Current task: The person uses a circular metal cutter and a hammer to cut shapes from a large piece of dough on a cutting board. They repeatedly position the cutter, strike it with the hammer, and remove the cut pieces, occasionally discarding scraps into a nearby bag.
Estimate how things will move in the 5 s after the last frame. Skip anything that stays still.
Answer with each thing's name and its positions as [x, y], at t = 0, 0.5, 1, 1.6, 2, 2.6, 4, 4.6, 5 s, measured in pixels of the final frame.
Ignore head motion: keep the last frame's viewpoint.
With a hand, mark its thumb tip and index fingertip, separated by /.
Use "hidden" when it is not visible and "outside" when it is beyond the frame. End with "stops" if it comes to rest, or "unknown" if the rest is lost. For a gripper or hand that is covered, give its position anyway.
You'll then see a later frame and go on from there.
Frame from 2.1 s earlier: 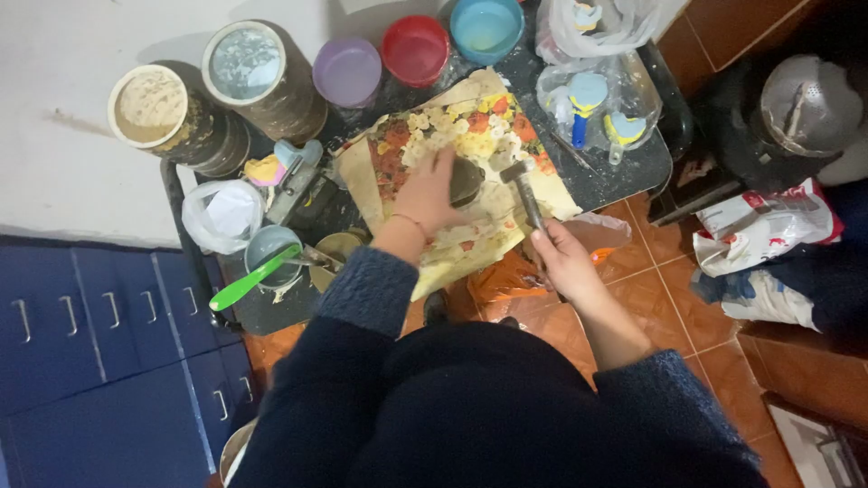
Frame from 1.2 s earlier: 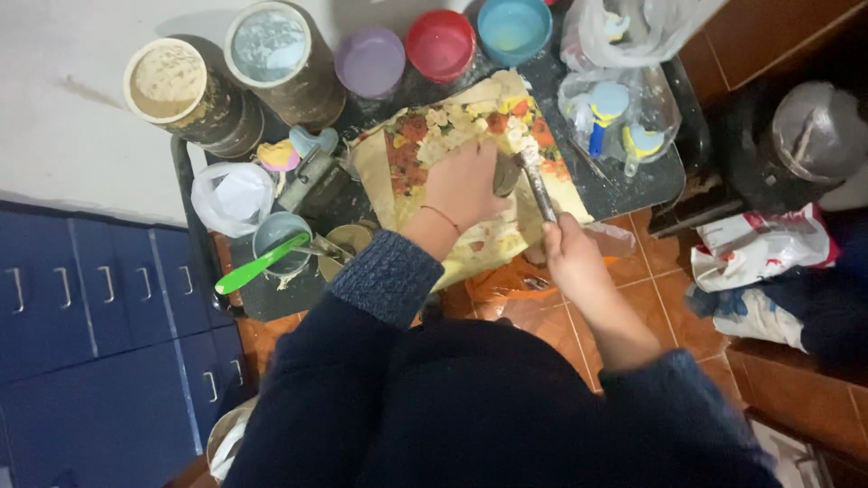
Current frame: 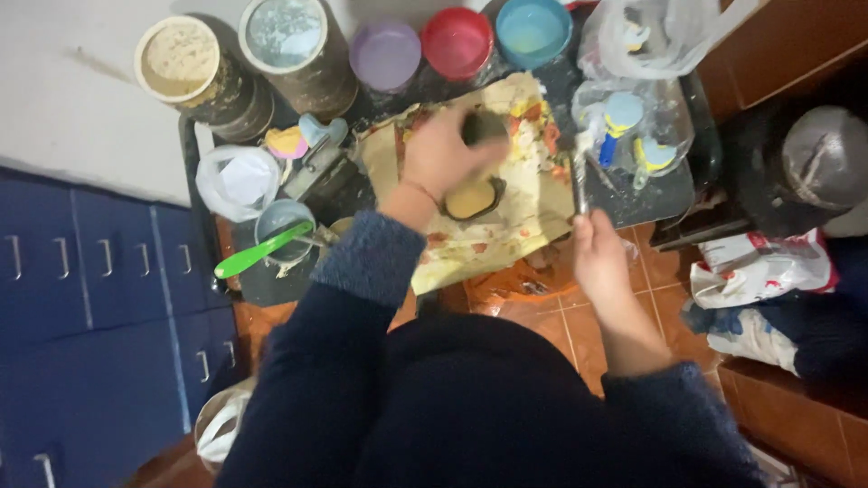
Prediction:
metal hammer: [580, 183] [535, 160] [534, 176] [534, 176] [534, 176] [534, 176] [544, 213] [533, 221] [548, 212]
brass flask ring: [472, 198] [472, 198] [479, 192] [612, 332] [661, 323] [596, 206] [583, 172] stops
brass flask base: [481, 130] [423, 160] [423, 166] [423, 166] [423, 166] [423, 166] [488, 166] [496, 181] [498, 182]
yellow plaster block: hidden [433, 149] [430, 153] [430, 153] [430, 153] [430, 153] [461, 167] hidden hidden
thin yellow plaster disc: [469, 199] [469, 199] [483, 193] [545, 249] [570, 271] hidden hidden hidden hidden
left hand: [498, 155]/[470, 117] [429, 133]/[416, 136] [486, 220]/[487, 166] [606, 303]/[615, 311] [576, 266]/[566, 273] [508, 211]/[498, 195] [449, 141]/[479, 133] [462, 155]/[496, 152] [466, 155]/[498, 153]
right hand: [573, 220]/[573, 235] [539, 193]/[550, 180] [524, 239]/[525, 217] [612, 331]/[622, 314] [687, 326]/[660, 304] [611, 190]/[606, 194] [580, 253]/[575, 259] [563, 266]/[552, 264] [551, 248]/[544, 267]

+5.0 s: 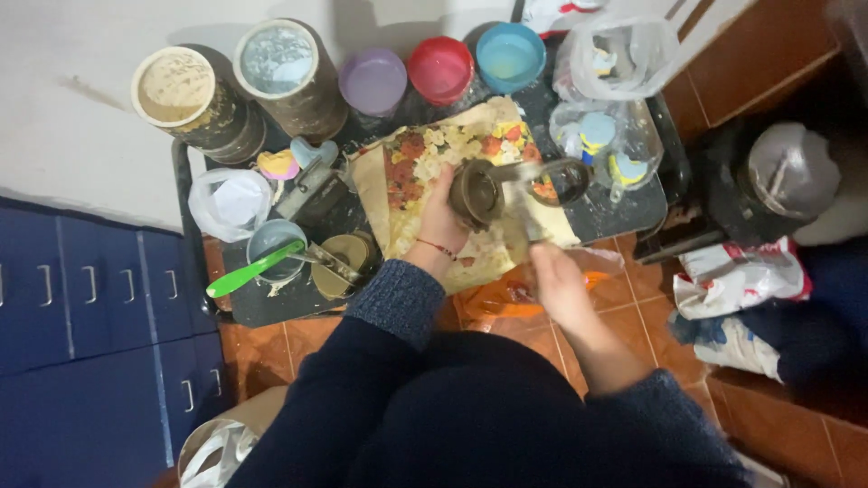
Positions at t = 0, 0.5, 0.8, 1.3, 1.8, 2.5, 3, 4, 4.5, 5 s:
metal hammer: [525, 217] [522, 202] [514, 191] [505, 165] [501, 177] stops
brass flask ring: [560, 180] [560, 180] [560, 180] [560, 180] [560, 180] [560, 180] [560, 180] [552, 178] [442, 256] [446, 256]
brass flask base: [477, 192] [446, 183] [451, 178] [467, 187] [521, 229] [572, 263] [579, 311] [425, 252] [439, 258] [443, 258]
yellow plaster block: hidden hidden hidden [399, 148] [392, 166] stops
left hand: [443, 165]/[474, 163] [450, 170]/[432, 155] [467, 176]/[450, 146] [442, 152]/[419, 117] [524, 265]/[531, 186] [556, 369]/[561, 335] [533, 351]/[544, 310] [466, 302]/[467, 251] [435, 281]/[424, 207] [440, 284]/[438, 220]
right hand: [529, 251]/[524, 271] [534, 234]/[525, 252] [523, 220]/[527, 228] [508, 226]/[518, 184] [520, 282]/[507, 261] [578, 259]/[583, 241] [580, 303]/[583, 288] [540, 196]/[545, 189] [437, 205]/[425, 189] [457, 226]/[433, 193]

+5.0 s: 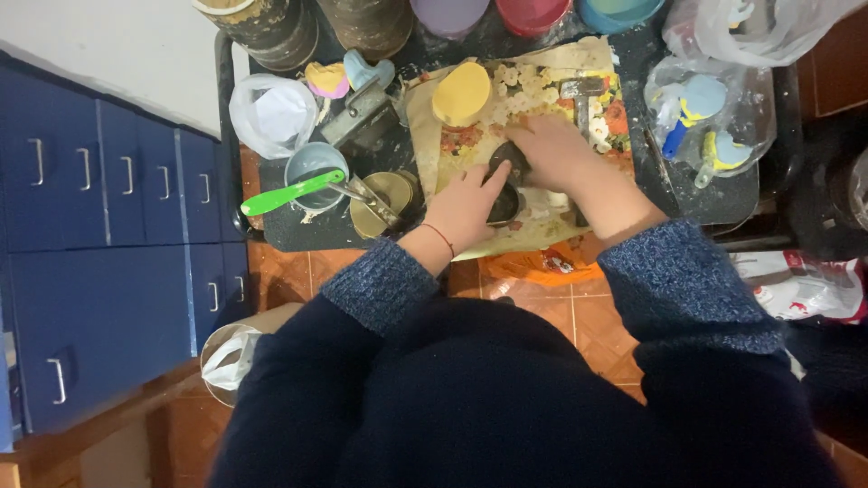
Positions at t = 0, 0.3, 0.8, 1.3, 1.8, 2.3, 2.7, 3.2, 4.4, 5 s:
brass flask ring: [499, 205] [497, 200] [496, 208] [503, 208] [469, 213] [497, 198] [522, 218] [518, 210] [521, 215] [469, 288]
flat brass flask lid: [509, 160] [533, 137] [509, 164] [505, 195] [474, 196] [509, 183] [524, 199] [519, 196] [527, 204] [476, 275]
grey metal screw clamp: [357, 117] [357, 117] [357, 117] [357, 117] [360, 92] [387, 91] [511, 172] [505, 184] [509, 198] [509, 208]
left hand: [491, 236]/[507, 165] [510, 219]/[495, 136] [524, 195]/[548, 122] [507, 225]/[514, 170] [351, 105]/[307, 78] [400, 144]/[391, 89] [511, 208]/[512, 162] [508, 232]/[500, 142] [509, 235]/[512, 150] [514, 228]/[508, 153]
right hand: [523, 176]/[505, 132] [552, 135]/[548, 121] [568, 158]/[568, 110] [548, 177]/[549, 154] [480, 230]/[465, 167] [504, 224]/[527, 146] [509, 235]/[552, 151] [515, 227]/[566, 142] [541, 191]/[549, 194] [503, 200]/[516, 177]

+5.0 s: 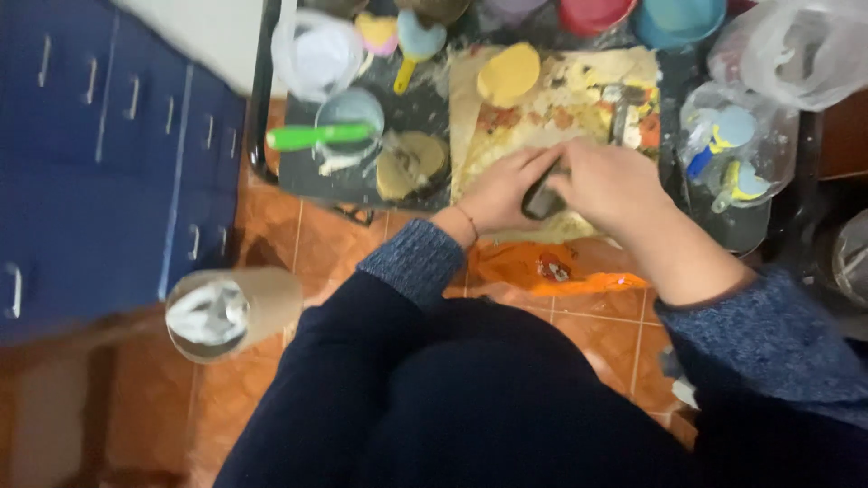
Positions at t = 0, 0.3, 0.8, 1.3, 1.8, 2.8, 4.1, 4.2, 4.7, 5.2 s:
metal hammer: [620, 119] [620, 119] [620, 119] [620, 119] [620, 119] [620, 119] [620, 119] [599, 100] [595, 126] [574, 182]
brass flask ring: [479, 271] [448, 298] [403, 339] [397, 262] hidden hidden hidden hidden hidden hidden
flat brass flask lid: [479, 263] [446, 292] [399, 332] [394, 259] hidden hidden hidden hidden hidden hidden
grey metal screw clamp: [545, 194] [522, 178] [387, 315] [399, 245] hidden hidden hidden hidden hidden hidden
dark narrow screw clamp: [404, 161] [404, 161] [404, 161] hidden hidden hidden [508, 124] [515, 120] [516, 122] [509, 143]
brass flask with plaster mould: [412, 165] [412, 165] [412, 165] [412, 165] [412, 165] [412, 165] [494, 125] [503, 118] [510, 118] hidden
left hand: [547, 215]/[561, 137] [538, 220]/[511, 144] [399, 330]/[380, 310] [344, 387]/[331, 375] [356, 402]/[352, 397] [353, 375]/[350, 368] [501, 142]/[493, 72] [509, 139]/[503, 75] [531, 132]/[531, 91] [531, 120]/[518, 111]
right hand: [550, 182]/[567, 161] [519, 188]/[544, 187] [398, 316]/[412, 306] [407, 254]/[408, 261] [423, 154]/[421, 158] [430, 227]/[433, 223] [540, 154]/[568, 136] [578, 138]/[604, 128] [585, 167]/[597, 165] [592, 217]/[579, 246]

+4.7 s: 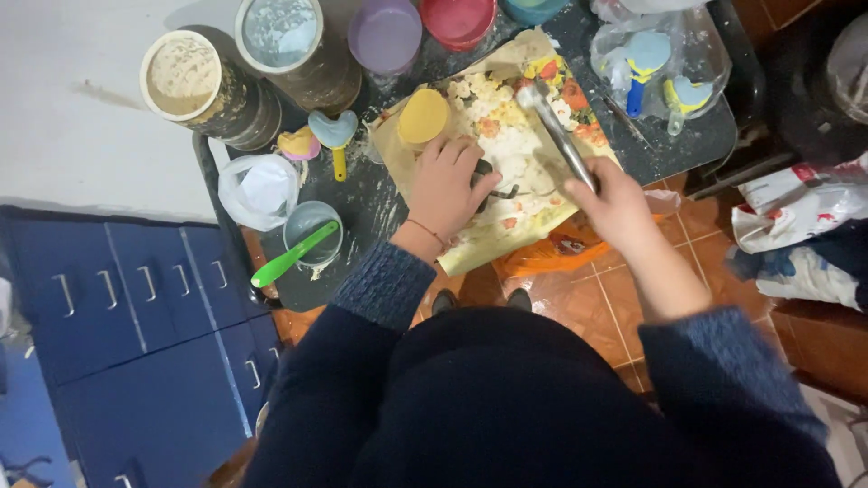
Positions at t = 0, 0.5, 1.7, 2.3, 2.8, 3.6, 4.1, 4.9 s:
metal hammer: [559, 138] [563, 198] [537, 251] [527, 142] stops
dark narrow screw clamp: [481, 179] [484, 198] [488, 205] [466, 169] [478, 185] [461, 202] [457, 192] [458, 189]
brass flask with plaster mould: [475, 176] hidden hidden [450, 176] [462, 195] [483, 203] [482, 196] [480, 195]
left hand: [499, 182]/[482, 147] [493, 172]/[479, 168] [491, 169]/[478, 168] [466, 200]/[422, 137] [455, 191]/[448, 161] [494, 215]/[464, 169] [488, 212]/[463, 166] [486, 209]/[465, 166]
right hand: [566, 184]/[578, 174] [596, 226]/[598, 255] [573, 270]/[596, 268] [487, 223]/[503, 198] [465, 199]/[492, 203] [428, 162]/[445, 155] [456, 183]/[498, 182] [519, 183]/[530, 163]

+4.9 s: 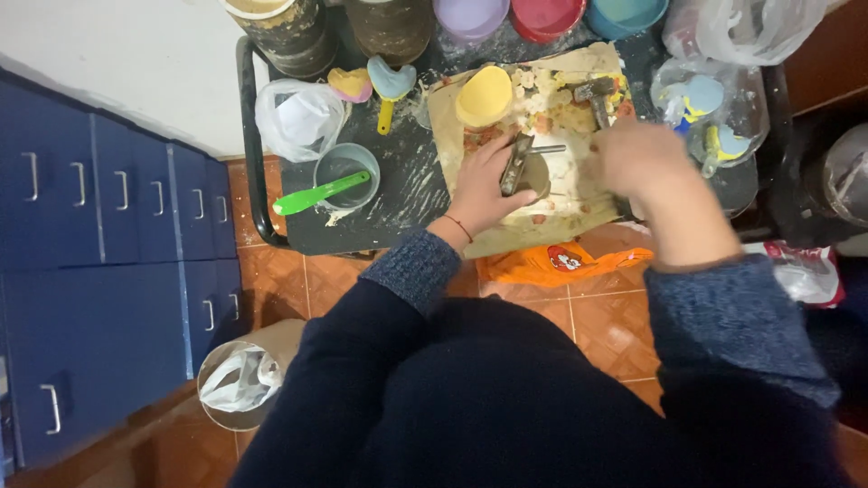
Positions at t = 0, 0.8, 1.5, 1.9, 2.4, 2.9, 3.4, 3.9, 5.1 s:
metal hammer: [599, 108] [599, 108] [599, 108] [632, 129] [642, 187] [639, 194] [665, 192] [639, 177] [662, 111]
dark narrow screw clamp: [515, 164] [415, 99] [424, 122] stops
brass flask with plaster mould: [529, 176] [555, 206] [527, 218] [561, 170] [564, 169] [581, 162] [587, 166] [597, 150] [609, 183]
left hand: [531, 192]/[520, 144] [416, 115]/[405, 94] [520, 216]/[526, 180] [560, 212]/[553, 140] [569, 204]/[563, 148] [586, 195]/[579, 129] [590, 197]/[591, 128] [600, 196]/[597, 125] [555, 213]/[559, 182]
right hand: [574, 173]/[584, 157] [560, 219]/[577, 195] [564, 238]/[546, 227] [619, 172]/[646, 142] [635, 234]/[615, 246] [636, 243]/[626, 255] [650, 233]/[645, 225] [654, 225]/[642, 224] [634, 195]/[614, 181]

